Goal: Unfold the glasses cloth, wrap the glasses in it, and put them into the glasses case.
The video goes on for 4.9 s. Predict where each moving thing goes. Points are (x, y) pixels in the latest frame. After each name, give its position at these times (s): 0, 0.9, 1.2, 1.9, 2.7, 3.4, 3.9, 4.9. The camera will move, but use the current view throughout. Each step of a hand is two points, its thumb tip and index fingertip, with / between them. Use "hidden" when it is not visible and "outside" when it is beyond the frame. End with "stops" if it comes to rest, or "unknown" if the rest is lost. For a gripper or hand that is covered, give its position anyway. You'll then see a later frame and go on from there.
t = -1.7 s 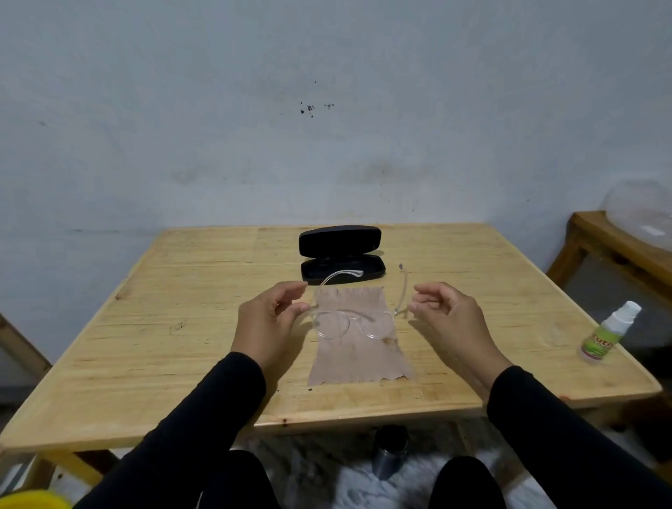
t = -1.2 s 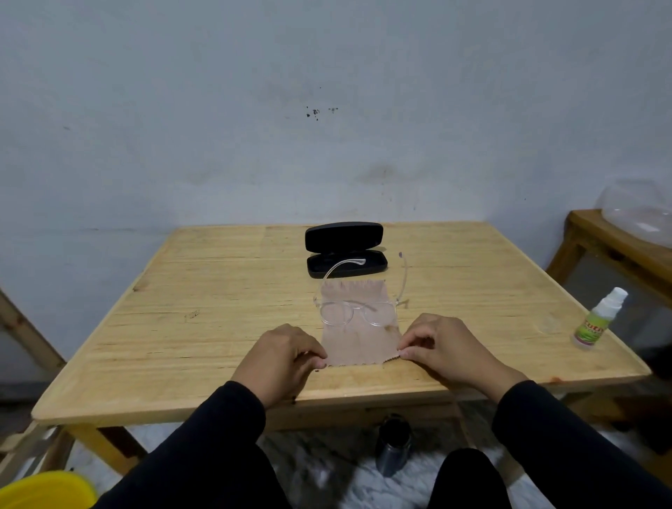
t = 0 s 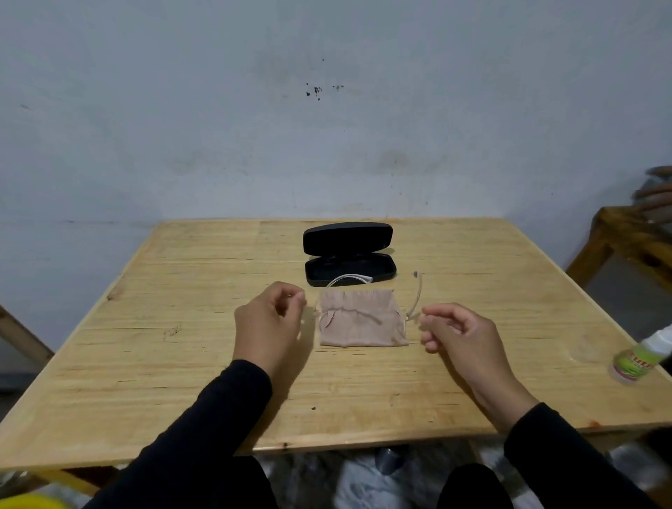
pinkish-beige glasses cloth: (361, 319) (362, 318) (362, 330) (363, 331) (360, 328) (352, 261) (351, 267) (351, 266)
clear-framed glasses: (363, 309) (363, 309) (363, 309) (364, 316) (359, 319) (352, 253) (350, 260) (351, 260)
left hand: (302, 290)/(308, 294) (327, 288)/(329, 291) (327, 282)/(338, 306) (318, 304)/(322, 305) (327, 313)/(333, 312) (315, 251)/(324, 247) (314, 257)/(321, 254) (329, 282)/(302, 255)
right hand: (425, 317)/(421, 310) (394, 297)/(394, 293) (398, 288)/(390, 307) (406, 313)/(405, 308) (392, 324)/(388, 310) (381, 249)/(376, 243) (379, 249)/(373, 245) (385, 227)/(386, 229)

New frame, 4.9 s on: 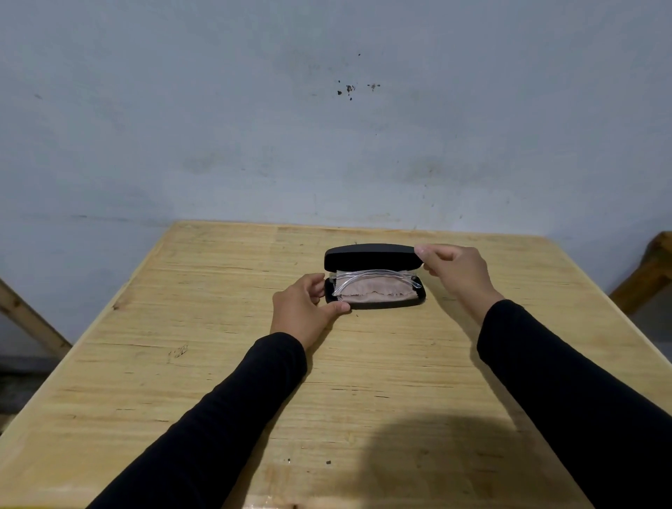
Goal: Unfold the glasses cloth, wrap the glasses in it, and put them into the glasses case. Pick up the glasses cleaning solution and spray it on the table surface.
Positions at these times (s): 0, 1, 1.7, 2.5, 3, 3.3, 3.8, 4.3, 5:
black glasses case: (374, 276) (372, 243) (366, 229) (372, 234) stops
small clear bottle cap: hidden hidden hidden hidden hidden (646, 415) (646, 415) (656, 412) outside
left hand: (351, 306)/(322, 272) (341, 255)/(333, 231) (337, 239)/(330, 219) (373, 229)/(358, 220) (562, 261)/(537, 230) (628, 373)/(601, 326) (628, 415)/(601, 373) outside outside
right hand: (417, 247)/(417, 248) (409, 254)/(418, 237) (397, 238)/(405, 223) (429, 259)/(439, 242) (671, 275)/outside outside outside outside outside

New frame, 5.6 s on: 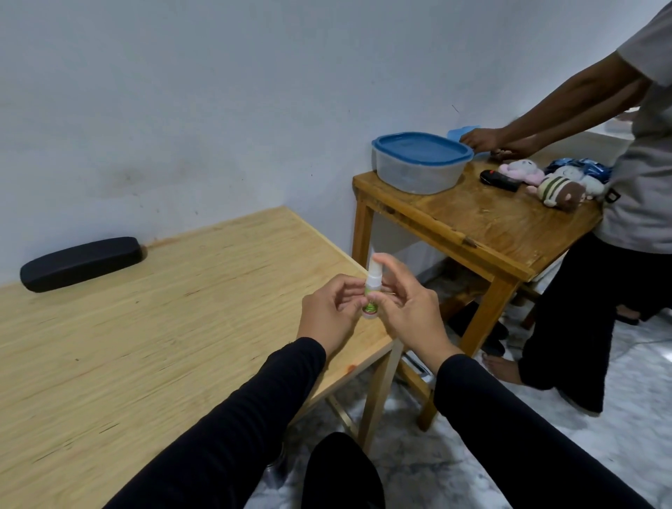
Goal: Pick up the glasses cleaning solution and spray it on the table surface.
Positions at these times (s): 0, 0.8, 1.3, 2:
small spray bottle with green label: (373, 290) (288, 270) (185, 244) (150, 221)
small clear bottle cap: (376, 265) (290, 244) (182, 219) (145, 201)
left hand: (366, 298)/(369, 284) (192, 277)/(174, 260) (141, 294)/(117, 283) (142, 294)/(115, 281)
right hand: (371, 296)/(372, 254) (284, 267)/(282, 230) (182, 240)/(173, 211) (149, 216)/(137, 195)

